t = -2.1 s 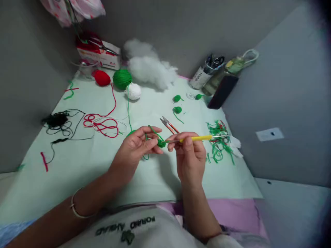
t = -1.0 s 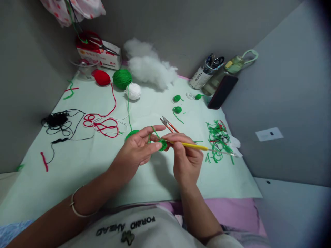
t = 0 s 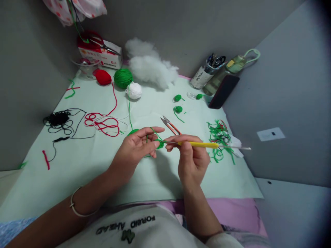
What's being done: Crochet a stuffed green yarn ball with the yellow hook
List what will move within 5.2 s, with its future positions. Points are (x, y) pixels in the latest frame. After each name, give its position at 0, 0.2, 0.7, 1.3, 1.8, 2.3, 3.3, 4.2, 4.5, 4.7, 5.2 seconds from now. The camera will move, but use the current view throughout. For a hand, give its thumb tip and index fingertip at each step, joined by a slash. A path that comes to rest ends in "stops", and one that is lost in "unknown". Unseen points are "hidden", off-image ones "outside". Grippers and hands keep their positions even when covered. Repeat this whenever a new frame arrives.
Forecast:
yellow-handled crochet hook: (200, 145) (199, 155) (188, 170) (180, 163) (198, 144) (194, 140) (202, 143) (198, 139) (198, 140) (200, 138) (206, 158)
left hand: (162, 142)/(164, 131) (163, 142)/(163, 130) (167, 145)/(165, 128) (168, 141)/(167, 126) (167, 142)/(166, 128) (162, 138)/(164, 129) (162, 139)/(164, 126) (162, 139)/(162, 124) stops
right hand: (184, 142)/(175, 140) (178, 148)/(170, 145) (167, 153)/(159, 147) (166, 146)/(160, 140) (177, 139)/(170, 137) (180, 136)/(175, 137) (189, 139)/(180, 139) (186, 136)/(176, 138) (184, 137)/(175, 138) (188, 136)/(178, 139) (182, 148)/(174, 145)

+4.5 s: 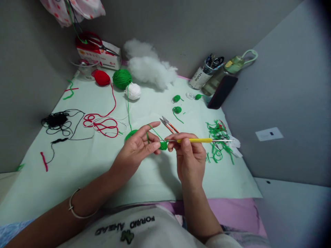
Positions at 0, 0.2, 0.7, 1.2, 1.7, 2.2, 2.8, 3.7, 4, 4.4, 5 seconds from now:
yellow-handled crochet hook: (197, 141) (198, 139) (205, 159) (191, 168) (193, 147) (192, 146) (200, 152) (196, 147) (189, 157) (197, 141) (172, 174)
left hand: (162, 141)/(161, 123) (161, 140)/(160, 123) (162, 140)/(160, 122) (167, 146)/(161, 125) (165, 142)/(166, 129) (165, 141)/(165, 128) (162, 142)/(163, 129) (165, 143)/(166, 129) (163, 139)/(167, 134) (165, 142)/(167, 132) (165, 143)/(168, 132)
right hand: (183, 138)/(174, 139) (187, 137)/(177, 140) (181, 149)/(172, 146) (166, 152)/(160, 145) (175, 141)/(167, 140) (177, 140)/(170, 139) (181, 146)/(172, 144) (179, 142)/(169, 142) (174, 146)/(168, 141) (182, 139)/(174, 138) (164, 152)/(158, 146)

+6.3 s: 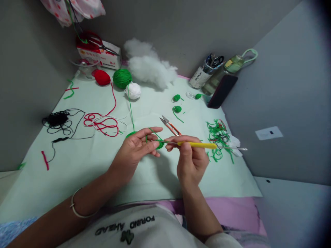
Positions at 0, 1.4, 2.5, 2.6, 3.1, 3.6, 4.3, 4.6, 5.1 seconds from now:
yellow-handled crochet hook: (199, 145) (195, 147) (201, 165) (193, 172) (196, 147) (199, 148) (194, 142) (194, 140) (198, 142)
left hand: (162, 140)/(162, 130) (166, 143)/(167, 132) (166, 146)/(164, 130) (167, 148)/(164, 130) (161, 141)/(165, 131) (159, 137)/(164, 133) stops
right hand: (183, 143)/(174, 140) (176, 141)/(169, 139) (178, 156)/(170, 149) (169, 157)/(164, 149) (182, 143)/(174, 142) (180, 143)/(172, 139) (180, 138)/(174, 138) (184, 136)/(176, 138) (185, 141)/(175, 142)

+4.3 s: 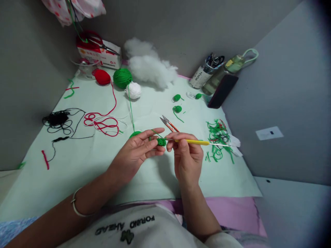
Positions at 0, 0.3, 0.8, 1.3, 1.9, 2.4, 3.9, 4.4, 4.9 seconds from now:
yellow-handled crochet hook: (194, 142) (194, 140) (199, 142) (192, 172) (184, 180) (191, 172) (190, 145) (197, 152) (195, 143)
left hand: (162, 139)/(165, 130) (160, 139)/(166, 129) (161, 137)/(167, 130) (164, 143)/(162, 128) (160, 137)/(160, 124) (160, 142)/(159, 123) (164, 142)/(166, 129) (161, 143)/(162, 129) (162, 139)/(164, 126)
right hand: (180, 138)/(174, 138) (184, 136)/(176, 138) (186, 141)/(176, 142) (171, 157)/(162, 149) (166, 158)/(161, 148) (170, 156)/(163, 148) (175, 139)/(168, 137) (179, 146)/(170, 142) (181, 140)/(171, 140)

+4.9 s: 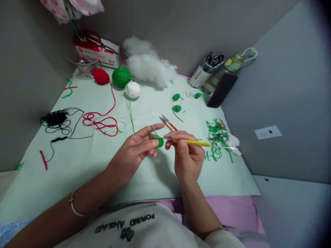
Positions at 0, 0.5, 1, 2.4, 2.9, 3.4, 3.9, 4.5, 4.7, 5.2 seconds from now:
yellow-handled crochet hook: (195, 143) (199, 140) (197, 140) (194, 140) (199, 151) (199, 145) (197, 167) (179, 164) (198, 141) (196, 139)
right hand: (181, 140)/(172, 139) (185, 137)/(175, 136) (185, 139)/(174, 139) (181, 138)/(173, 137) (179, 147)/(171, 143) (185, 142)/(176, 140) (178, 155)/(171, 149) (169, 147)/(163, 141) (185, 139)/(175, 139) (185, 137)/(176, 139)

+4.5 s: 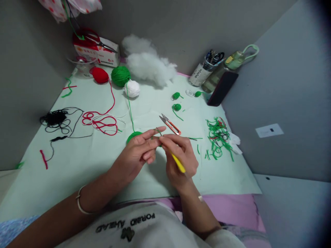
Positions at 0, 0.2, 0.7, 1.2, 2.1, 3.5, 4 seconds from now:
yellow-handled crochet hook: (178, 163) (197, 140) (195, 138) (198, 154) (195, 141) (200, 143) (195, 138)
left hand: (164, 139)/(166, 129) (162, 137)/(164, 127) (162, 139)/(164, 129) (160, 140)/(160, 128) (163, 142)/(164, 127) (158, 136)/(161, 127) (161, 140)/(162, 128)
right hand: (168, 145)/(161, 140) (184, 138)/(174, 138) (184, 135)/(175, 137) (178, 147)/(169, 142) (179, 138)/(170, 137) (183, 138)/(175, 137) (183, 136)/(174, 138)

